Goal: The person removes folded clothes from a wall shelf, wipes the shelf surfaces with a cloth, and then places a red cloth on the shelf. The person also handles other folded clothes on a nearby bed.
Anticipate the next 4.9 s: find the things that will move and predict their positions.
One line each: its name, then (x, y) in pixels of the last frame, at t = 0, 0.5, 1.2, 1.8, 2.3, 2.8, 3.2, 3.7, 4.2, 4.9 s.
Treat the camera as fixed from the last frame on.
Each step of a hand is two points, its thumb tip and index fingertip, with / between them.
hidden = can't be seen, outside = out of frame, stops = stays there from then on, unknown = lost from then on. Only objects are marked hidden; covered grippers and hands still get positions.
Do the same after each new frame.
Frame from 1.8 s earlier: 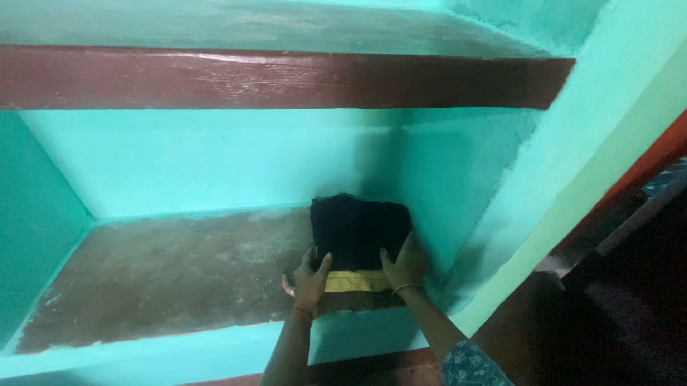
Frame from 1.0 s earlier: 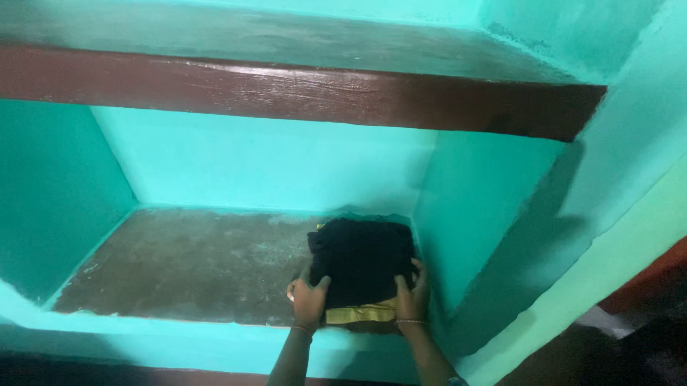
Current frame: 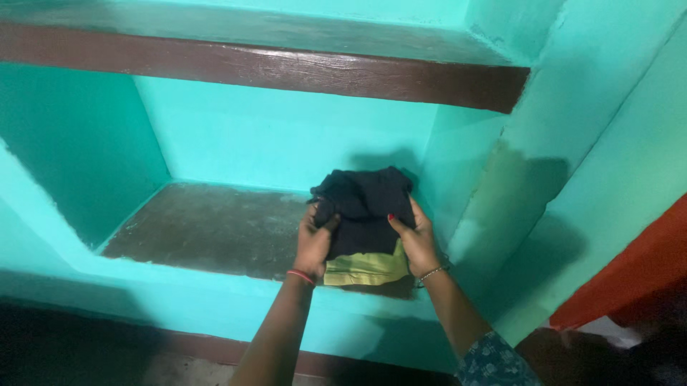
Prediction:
black folded garment: (363, 209) (300, 257) outside outside hidden hidden hidden hidden hidden hidden
left hand: (339, 216)/(335, 203) (258, 245)/(282, 233) outside unknown
right hand: (389, 217)/(398, 192) (339, 260)/(338, 233) (105, 383)/(76, 374) outside unknown

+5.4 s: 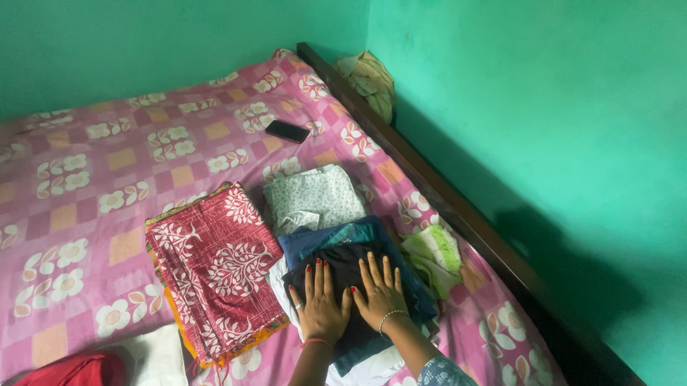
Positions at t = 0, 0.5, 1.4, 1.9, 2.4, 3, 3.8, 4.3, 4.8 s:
left hand: (348, 290)/(322, 263) (353, 293)/(335, 264) outside outside outside outside outside outside outside
right hand: (354, 290)/(363, 258) (399, 307)/(410, 277) outside unknown

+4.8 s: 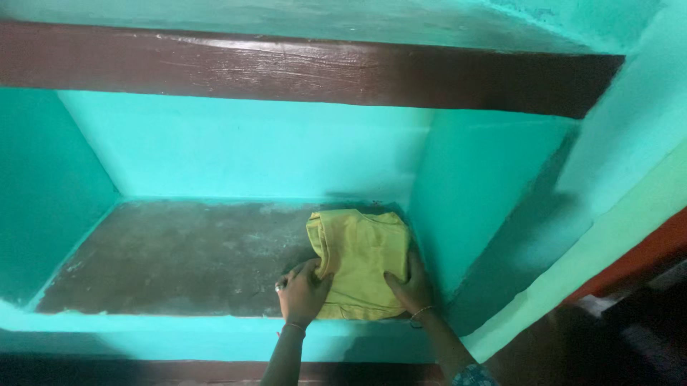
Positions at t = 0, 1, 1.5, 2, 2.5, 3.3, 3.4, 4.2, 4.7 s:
yellow folded garment: (360, 263) outside hidden hidden hidden hidden hidden hidden hidden
left hand: (331, 277)/(319, 262) outside unknown
right hand: (386, 275)/(402, 251) (254, 356)/(241, 357) outside unknown

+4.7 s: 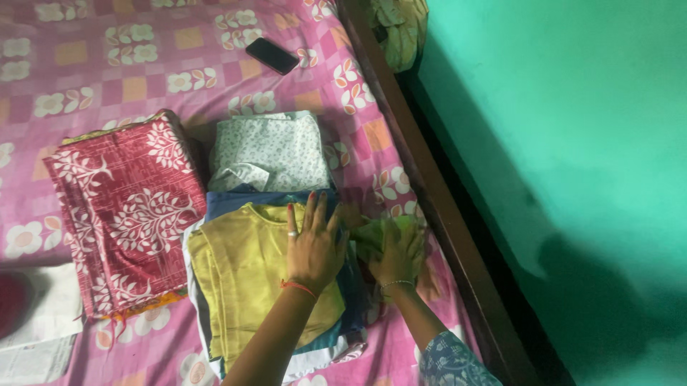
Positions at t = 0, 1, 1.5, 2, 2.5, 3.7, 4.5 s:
green and white wiping cloth: (386, 240) (502, 164) outside outside hidden hidden hidden
left hand: (347, 231)/(339, 203) (448, 189)/(464, 184) outside unknown
right hand: (375, 261)/(391, 221) (607, 168)/(581, 180) outside unknown

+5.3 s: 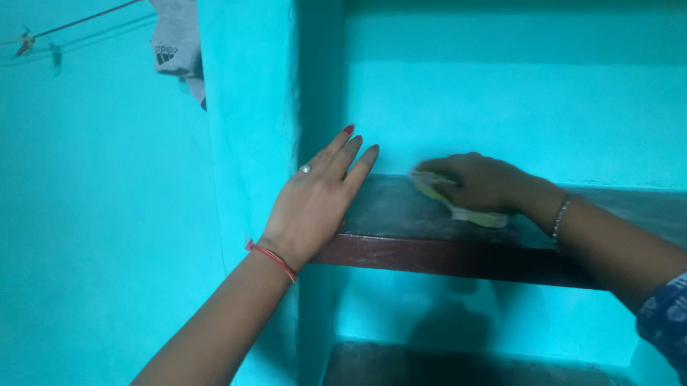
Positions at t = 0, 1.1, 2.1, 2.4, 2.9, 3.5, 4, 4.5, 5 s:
green and white wiping cloth: (451, 199) (382, 200) (421, 212) (419, 219) (518, 205) (446, 247) (617, 244) (591, 232) (679, 198)
left hand: (332, 187)/(370, 148) (371, 233)/(364, 231) (361, 217)/(348, 217) (357, 214)/(346, 215) (341, 203)/(326, 237) (335, 209)/(318, 237) (346, 211)/(330, 240) (347, 216)/(329, 237) (365, 203)/(342, 209)
right hand: (435, 188)/(418, 169) (366, 197)/(358, 183) (405, 203)/(389, 188) (406, 221)/(394, 203) (504, 194)/(486, 168) (436, 246)/(415, 221) (624, 249)/(572, 214) (573, 236)/(545, 221) (658, 202)/(624, 176)

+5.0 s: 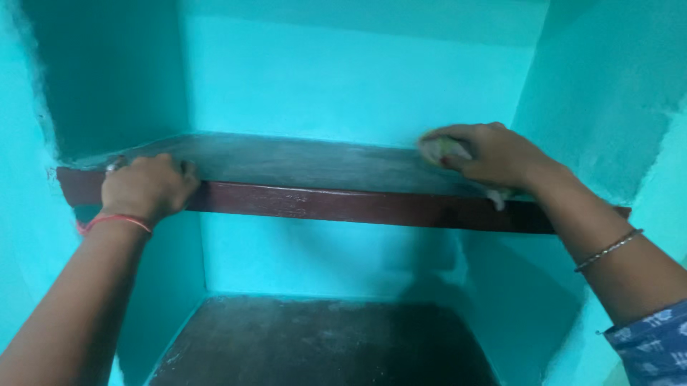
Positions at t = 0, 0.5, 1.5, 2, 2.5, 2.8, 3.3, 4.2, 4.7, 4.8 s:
green and white wiping cloth: (456, 159) (394, 172) (358, 161) (444, 161) (388, 160) (437, 159) (501, 166) (558, 165) (465, 160) (497, 164)
left hand: (192, 165)/(175, 173) (279, 166)/(272, 162) (288, 171)/(286, 163) (285, 167)/(282, 158) (382, 158)/(371, 148) (388, 162)/(377, 154) (391, 165)/(375, 154) (385, 140)/(366, 150) (383, 144)/(367, 146) (382, 146)/(367, 148)
right hand: (439, 163)/(424, 139) (389, 172)/(367, 161) (348, 157)/(340, 147) (432, 155)/(425, 145) (392, 162)/(381, 150) (432, 157)/(423, 152) (495, 169)/(507, 174) (554, 166)/(546, 155) (480, 168)/(467, 158) (514, 167)/(503, 159)

